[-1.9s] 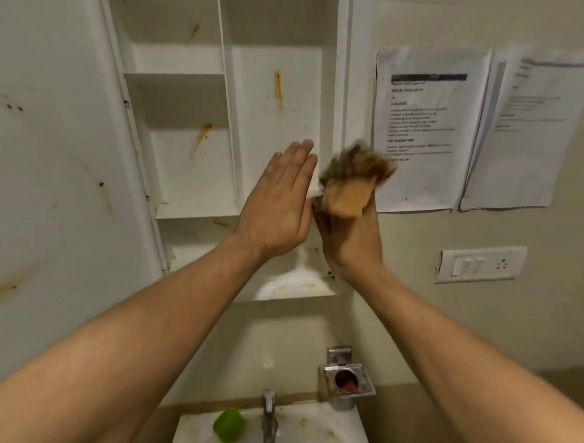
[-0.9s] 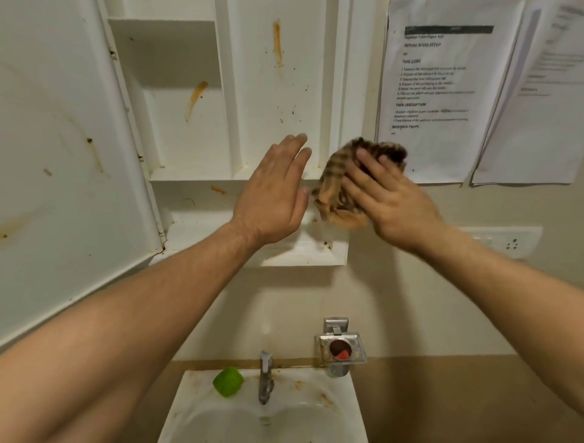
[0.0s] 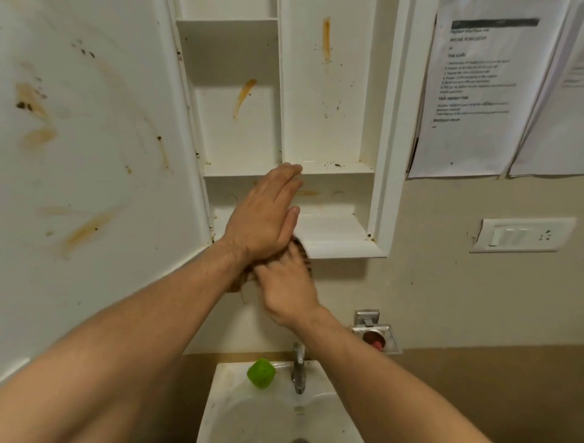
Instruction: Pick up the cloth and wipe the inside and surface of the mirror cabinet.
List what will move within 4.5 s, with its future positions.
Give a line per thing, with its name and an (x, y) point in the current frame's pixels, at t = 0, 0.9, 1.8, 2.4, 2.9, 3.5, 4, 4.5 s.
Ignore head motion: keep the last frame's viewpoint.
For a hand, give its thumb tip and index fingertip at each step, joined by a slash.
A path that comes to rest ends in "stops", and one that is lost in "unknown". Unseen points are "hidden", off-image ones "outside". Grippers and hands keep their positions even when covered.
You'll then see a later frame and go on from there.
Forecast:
brown striped cloth: (274, 260) (312, 258) (327, 28) outside (297, 166) (340, 102) (299, 145) (307, 59)
left hand: (294, 207)/(296, 179) (276, 208)/(281, 186) (298, 71)/(307, 33) (312, 52)/(313, 22) (301, 68)/(301, 40) (283, 104)/(283, 83) (284, 121)/(285, 104) (262, 136)/(260, 120)
right hand: (258, 274)/(255, 252) (338, 275)/(312, 259) (300, 77)/(292, 30) (301, 37)/outside (290, 147)/(292, 151) (337, 98)/(338, 88) (296, 151)/(290, 161) (313, 54)/(306, 27)

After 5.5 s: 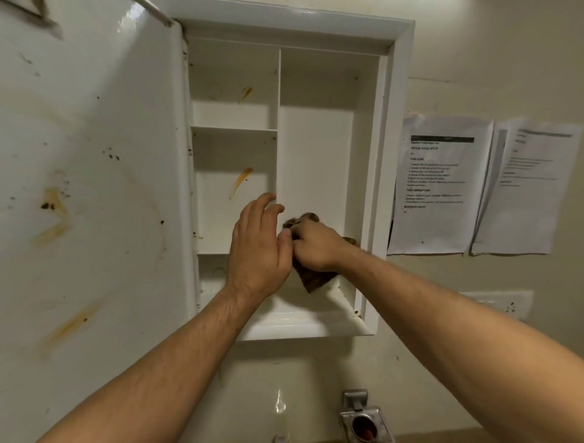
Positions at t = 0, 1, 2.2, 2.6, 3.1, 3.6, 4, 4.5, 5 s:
brown striped cloth: (315, 256) (289, 240) (318, 188) (270, 75) (223, 93) (216, 108) (230, 113) (217, 107) (254, 125)
left hand: (285, 231)/(280, 210) (280, 232)/(281, 205) (292, 172)/(285, 143) (242, 162)/(234, 117) (227, 150)/(223, 125) (233, 148)/(225, 115) (240, 154)/(227, 121) (236, 151)/(223, 120) (237, 153)/(227, 123)
right hand: (288, 243)/(289, 255) (286, 250)/(289, 248) (307, 191)/(306, 145) (278, 69)/(293, 27) (210, 106)/(201, 94) (225, 119)/(211, 131) (242, 114)/(248, 118) (221, 105)/(201, 100) (251, 119)/(262, 123)

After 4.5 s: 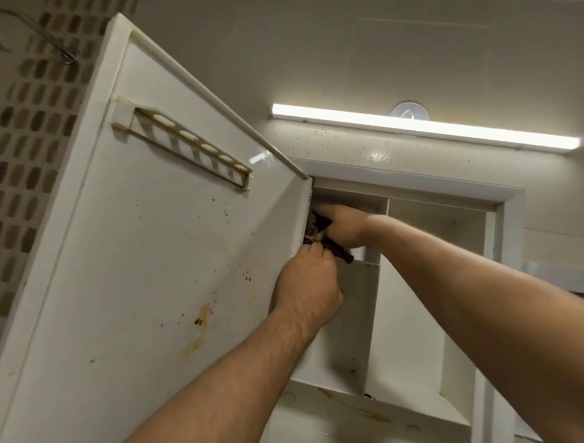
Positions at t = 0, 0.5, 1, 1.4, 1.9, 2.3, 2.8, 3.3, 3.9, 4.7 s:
brown striped cloth: (323, 234) (355, 254) (357, 251) (360, 260) (361, 266) (353, 267) (367, 285) (453, 352) (337, 298) (314, 369)
left hand: (337, 277)/(329, 247) (338, 278)/(332, 251) (343, 281)/(331, 251) (331, 279)/(330, 251) (331, 282)/(330, 253) (331, 279)/(327, 252) (322, 284)/(327, 259) (324, 295)/(326, 247) (285, 360)/(302, 313) (298, 367)/(309, 330)
right hand: (328, 234)/(310, 226) (352, 248)/(363, 254) (344, 245)/(351, 247) (341, 244)/(352, 239) (337, 248)/(346, 255) (320, 242)/(299, 239) (331, 236)/(345, 254) (458, 312)/(448, 322) (317, 306)/(317, 273) (309, 360)/(299, 367)

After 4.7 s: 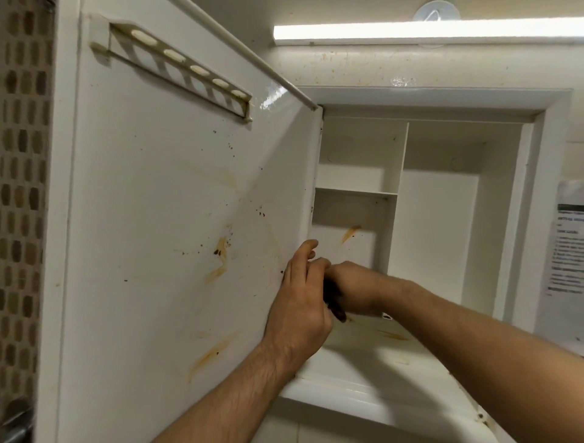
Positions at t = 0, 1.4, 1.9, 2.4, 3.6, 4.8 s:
brown striped cloth: (334, 297) (356, 296) (320, 278) (360, 297) (357, 249) (360, 305)
left hand: (317, 294)/(326, 262) (335, 296)/(335, 267) (325, 281)/(317, 254) (338, 304)/(336, 282) (339, 313)/(339, 293) (351, 311)/(340, 277)
right hand: (329, 290)/(319, 295) (341, 273)/(343, 271) (314, 285)/(315, 284) (355, 294)/(366, 296) (356, 251)/(356, 238) (352, 304)/(356, 303)

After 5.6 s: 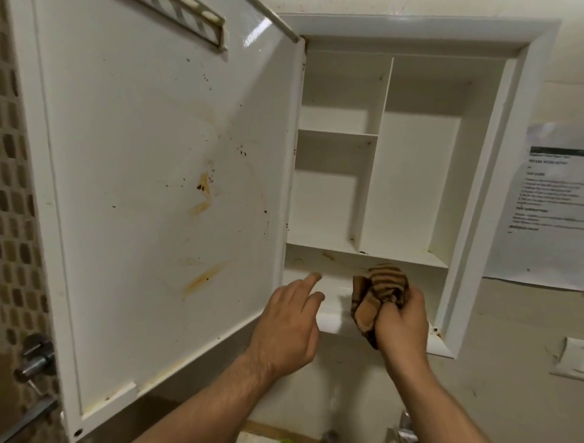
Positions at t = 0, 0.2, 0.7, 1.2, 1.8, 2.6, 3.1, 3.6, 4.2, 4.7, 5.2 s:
brown striped cloth: (379, 297) (385, 300) (338, 260) (354, 262) (304, 272) (392, 287) (388, 292) (378, 298) (300, 295) (364, 303) (556, 354)
left hand: (310, 322)/(318, 299) (320, 323)/(324, 302) (310, 323)/(305, 297) (303, 322)/(299, 299) (324, 300)/(316, 269) (343, 306)/(336, 286) (332, 287)/(331, 277) (334, 291)/(333, 280) (306, 299)/(302, 280) (333, 303)/(328, 286) (371, 319)/(369, 301)
right hand: (389, 301)/(386, 283) (386, 293)/(380, 287) (330, 266)/(329, 262) (349, 276)/(356, 266) (315, 286)/(316, 291) (384, 297)/(385, 305) (399, 300)/(407, 305) (397, 308)/(394, 301) (297, 292)/(294, 296) (377, 317)/(364, 303) (502, 381)/(499, 373)

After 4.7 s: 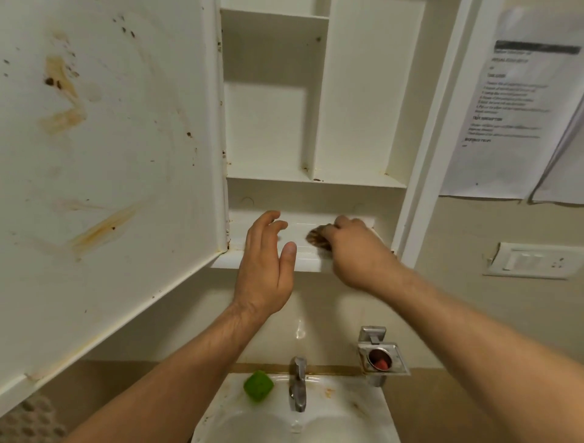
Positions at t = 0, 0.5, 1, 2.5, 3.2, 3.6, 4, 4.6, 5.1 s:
brown striped cloth: (323, 237) (501, 258) (387, 256) (391, 273) (334, 258) (255, 223) outside outside outside
left hand: (289, 239)/(283, 222) (331, 251)/(327, 233) (360, 261)/(356, 240) (293, 265)/(294, 244) (267, 265)/(269, 238) (241, 232)/(240, 200) (230, 21)/outside unknown
right hand: (337, 248)/(323, 237) (453, 290)/(449, 284) (385, 272)/(394, 255) (388, 296)/(403, 253) (313, 278)/(308, 244) (243, 234)/(245, 205) (198, 3)/outside outside outside

